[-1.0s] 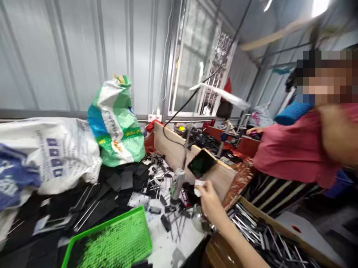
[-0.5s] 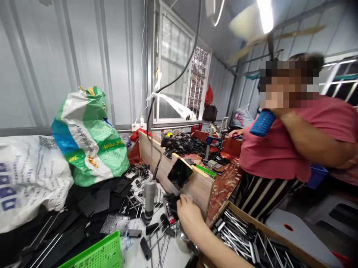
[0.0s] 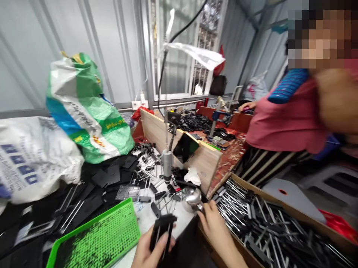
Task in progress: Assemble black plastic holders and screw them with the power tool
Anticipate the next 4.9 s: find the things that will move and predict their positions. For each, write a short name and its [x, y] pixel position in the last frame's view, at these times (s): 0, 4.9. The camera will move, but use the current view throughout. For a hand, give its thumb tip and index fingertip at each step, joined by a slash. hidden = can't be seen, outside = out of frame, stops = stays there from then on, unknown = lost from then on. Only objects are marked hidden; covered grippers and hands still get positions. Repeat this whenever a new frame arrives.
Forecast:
steel mug lid: [192, 196] [148, 230]
black plastic holder body: [162, 234] [118, 247]
left hand: [169, 233]/[171, 228] [122, 233]/[131, 224]

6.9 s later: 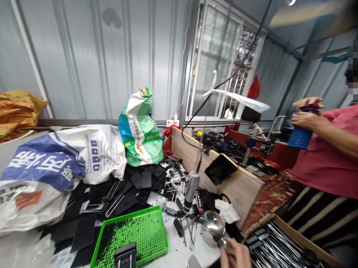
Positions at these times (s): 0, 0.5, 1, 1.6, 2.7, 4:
black plastic holder body: hidden hidden hidden [111, 249] [104, 257] [113, 236]

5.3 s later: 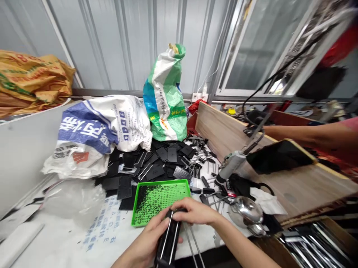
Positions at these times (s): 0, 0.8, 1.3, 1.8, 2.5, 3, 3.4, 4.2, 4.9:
black plastic holder body: [168, 240] [173, 237] [178, 234] [177, 237] [168, 229] [156, 221] [152, 210] [147, 217] [147, 215]
black clamp piece with two metal rods: [187, 233] [174, 220] [178, 219] [178, 222] [168, 217] [154, 210] [149, 202] [145, 207] [144, 207]
black plastic cover plate: hidden hidden hidden hidden hidden hidden [160, 198] [169, 205] [173, 185]
left hand: [171, 216]/[172, 208] [171, 213]/[175, 211] [177, 212]/[181, 211] [179, 213]/[181, 213] [167, 208]/[170, 202] [151, 201]/[157, 202] [150, 196]/[150, 194] [152, 207]/[148, 199] [134, 202]/[150, 200]
right hand: [175, 216]/[177, 216] [172, 203]/[168, 205] [177, 203]/[171, 203] [178, 208]/[172, 205] [167, 207]/[165, 206] [174, 173]/[177, 172] [166, 190]/[160, 186] [169, 212]/[166, 194] [169, 189]/[176, 179]

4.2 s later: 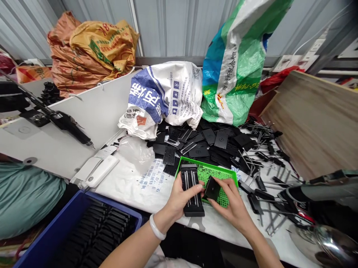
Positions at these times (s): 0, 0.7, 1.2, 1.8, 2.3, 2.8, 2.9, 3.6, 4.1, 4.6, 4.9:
black plastic holder body: [192, 191] [190, 188] [189, 185] [190, 182] [196, 183] [195, 184] [193, 184] [192, 189] [195, 193] [181, 185] [185, 201]
black plastic cover plate: [213, 189] [217, 172] [217, 166] [217, 169] [197, 185] [197, 188] [194, 188] [193, 191] [195, 196] [182, 187] [186, 201]
gray electric screwdriver: [333, 192] [333, 192] [333, 192] [333, 192] [333, 192] [333, 192] [333, 192] [333, 192] [333, 192] [333, 192] outside
left hand: [199, 184]/[193, 175] [180, 172]/[194, 176] [181, 168]/[190, 169] [182, 166]/[193, 170] [184, 168]/[198, 168] [189, 173]/[191, 168] [189, 172]/[193, 169] [188, 177]/[193, 173] [197, 185]/[199, 176] [184, 173]/[184, 169] [189, 185]/[189, 184]
right hand: [212, 195]/[212, 178] [212, 174]/[221, 167] [208, 170]/[222, 163] [214, 175]/[223, 167] [194, 191]/[202, 173] [192, 193]/[201, 176] [193, 194]/[199, 178] [197, 192]/[197, 197] [197, 180]/[194, 178] [236, 189]/[236, 186] outside

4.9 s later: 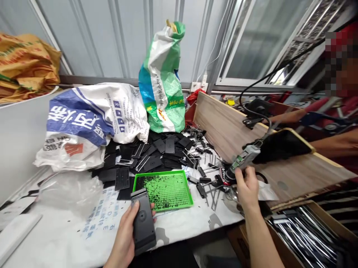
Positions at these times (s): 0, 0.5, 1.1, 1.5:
black plastic holder body: [143, 221] [146, 219] [142, 199] [139, 201]
black plastic cover plate: [143, 221] [146, 220] [142, 199] [139, 201]
gray electric screwdriver: [243, 160] [188, 163] [178, 161] [181, 159]
left hand: [144, 202]/[146, 200] [145, 200]/[148, 198] [138, 184]/[142, 182] [138, 187]/[139, 180]
right hand: [240, 169]/[241, 166] [169, 170]/[174, 167] [157, 167]/[164, 166] [154, 168]/[162, 165]

